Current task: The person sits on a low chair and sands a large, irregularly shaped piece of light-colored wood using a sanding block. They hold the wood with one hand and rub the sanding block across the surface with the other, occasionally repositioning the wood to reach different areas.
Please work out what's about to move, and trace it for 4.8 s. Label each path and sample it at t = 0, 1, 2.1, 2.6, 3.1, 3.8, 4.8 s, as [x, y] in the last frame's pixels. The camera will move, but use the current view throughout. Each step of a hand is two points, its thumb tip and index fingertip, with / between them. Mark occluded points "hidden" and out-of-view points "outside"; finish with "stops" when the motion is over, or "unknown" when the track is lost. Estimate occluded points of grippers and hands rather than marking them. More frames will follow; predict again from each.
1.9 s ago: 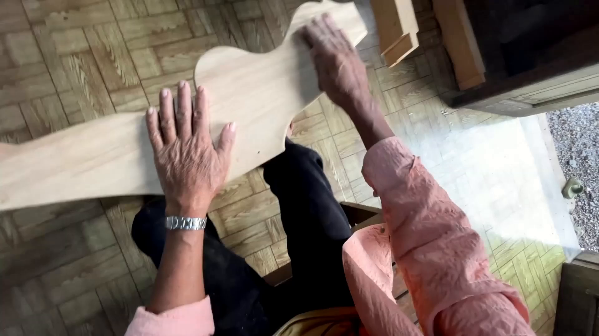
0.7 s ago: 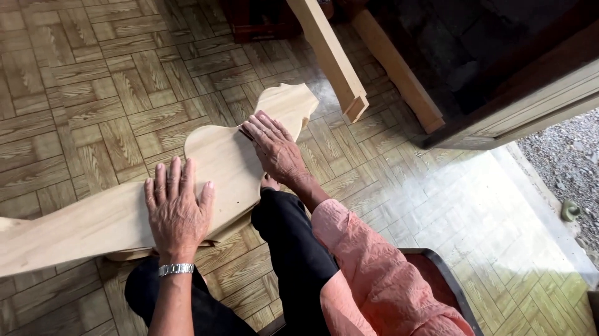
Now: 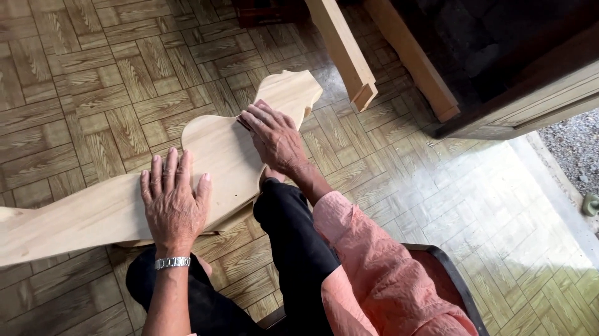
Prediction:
reddish-brown sanding block: [255, 119] hidden hidden hidden hidden [215, 154] [109, 236]
large curved light-colored wooden piece: [187, 182] [190, 175] [189, 177] [196, 173] [199, 176] [171, 192] [170, 198]
left hand: [207, 177]/[184, 153] [206, 173]/[187, 147] [205, 171]/[186, 147] [205, 172]/[184, 149] [186, 176]/[177, 152] [72, 210]/[31, 194] [20, 296]/outside
right hand: [250, 133]/[243, 111] [270, 82]/[278, 60] [277, 91]/[286, 66] unknown

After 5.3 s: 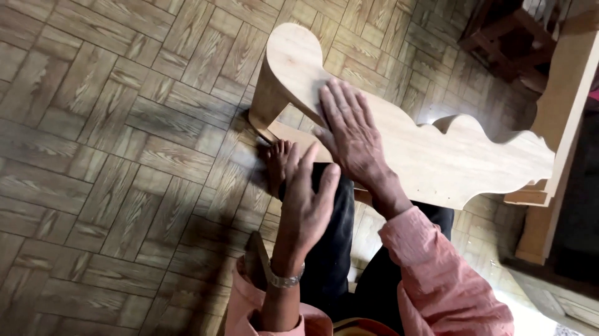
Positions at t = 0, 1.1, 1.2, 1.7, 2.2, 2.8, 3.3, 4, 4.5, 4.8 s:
reddish-brown sanding block: [335, 103] [293, 66] [296, 82] [289, 59] [282, 50] [336, 111] [447, 217] [553, 319] [544, 321] [546, 320]
left hand: [335, 165]/[314, 137] [331, 161]/[315, 132] [316, 153]/[308, 128] [295, 144]/[289, 124] [297, 146]/[294, 126] [313, 150]/[302, 128] [394, 189]/[387, 161] [499, 205]/[521, 171] [414, 166]/[402, 128] [461, 162]/[450, 124]
right hand: [313, 131]/[325, 90] [272, 97]/[278, 54] [278, 109]/[284, 68] [272, 94]/[277, 54] [269, 80]/[271, 42] [317, 138]/[322, 107] [542, 219]/[551, 198] [562, 331]/[545, 310] [551, 331]/[532, 310] [557, 330]/[535, 310]

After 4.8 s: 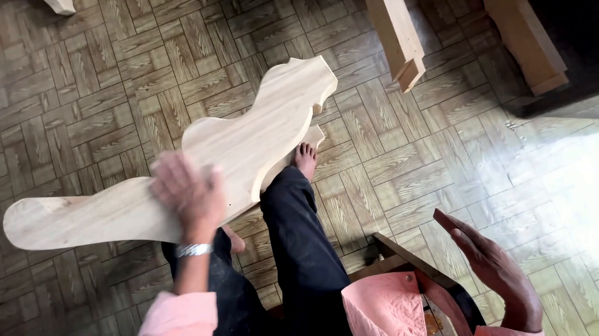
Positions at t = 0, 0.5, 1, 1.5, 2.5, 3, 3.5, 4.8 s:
reddish-brown sanding block: [446, 221] [449, 217] [447, 220] [443, 229] [441, 235] [438, 235] [442, 235] [455, 226]
large curved light-colored wooden piece: [195, 187] [195, 187] [195, 187] [195, 187] [195, 187] [195, 187] [215, 183] [197, 186]
left hand: [212, 167]/[172, 152] [331, 92]/[313, 54] [321, 100]/[334, 69] [110, 206]/[78, 192] [275, 194]/[250, 163] [125, 221]/[84, 210] [30, 189]/[37, 208] [204, 115]/[192, 129]
right hand: [452, 230]/[437, 214] [456, 227]/[440, 212] [453, 226]/[450, 215] [449, 234]/[447, 223] [444, 236]/[443, 228] [442, 236]/[439, 231] [444, 239]/[442, 230] [462, 233]/[458, 221]

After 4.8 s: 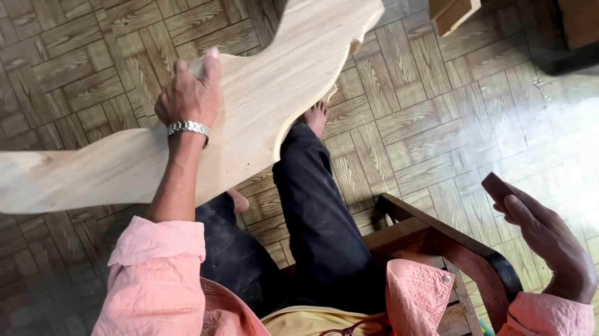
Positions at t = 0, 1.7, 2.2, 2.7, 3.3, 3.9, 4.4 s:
reddish-brown sanding block: [498, 190] hidden hidden [234, 94] [190, 121] outside [136, 130]
large curved light-colored wooden piece: [201, 140] [220, 125] [230, 119] [217, 129] [207, 131] stops
left hand: [211, 48]/[192, 68] [89, 164]/[45, 152] [51, 151]/[1, 153] [40, 158]/outside [38, 160]/outside stops

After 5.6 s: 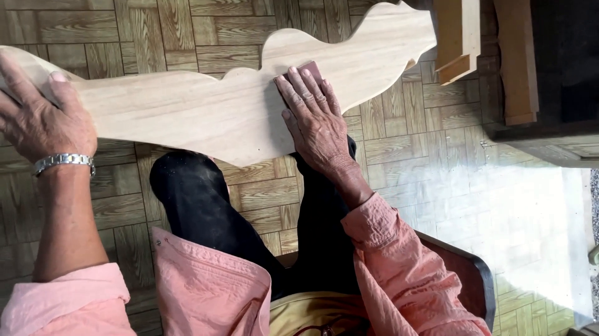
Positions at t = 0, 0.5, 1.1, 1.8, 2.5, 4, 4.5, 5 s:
reddish-brown sanding block: [299, 81] [300, 81] [301, 81] [302, 80] [308, 115] [361, 35] [314, 55] [312, 58]
large curved light-colored wooden piece: [245, 107] [244, 108] [231, 114] [233, 110] [244, 105] [248, 101] stops
left hand: [54, 79]/outside [53, 77]/outside [55, 86]/[64, 108] [58, 76]/[71, 101] [213, 107]/[179, 69] [248, 86]/[234, 55] [219, 68]/[251, 51] [230, 88]/[262, 69]
right hand: [287, 111]/[280, 80] [286, 110]/[280, 79] [285, 111]/[282, 78] [285, 111]/[282, 79] [308, 145]/[291, 122] [343, 54]/[344, 21] [298, 79]/[295, 46] [296, 82]/[294, 47]

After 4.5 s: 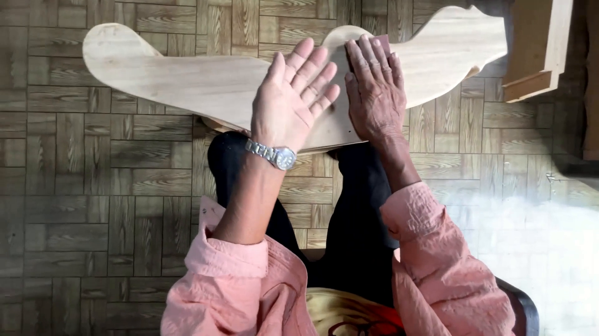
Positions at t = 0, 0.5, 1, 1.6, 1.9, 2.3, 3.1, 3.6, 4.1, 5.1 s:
reddish-brown sanding block: [369, 53] [367, 56] [365, 57] [367, 59] [367, 58] [363, 55] [362, 56] [361, 55] [362, 53] [275, 83]
left hand: [278, 55]/[309, 44] [285, 73]/[317, 61] [284, 75]/[320, 64] [281, 78]/[315, 68] [279, 80]/[311, 71] [269, 78]/[309, 69] [260, 79]/[304, 67] [255, 79]/[301, 64] [254, 78]/[299, 62] [243, 64]/[249, 44]
right hand: [349, 76]/[351, 43] [347, 78]/[350, 45] [347, 80]/[349, 45] [350, 78]/[352, 47] [350, 78]/[351, 46] [347, 75]/[348, 44] [347, 75]/[348, 45] [346, 76]/[348, 45] [346, 74]/[348, 42] [257, 120]/[250, 82]

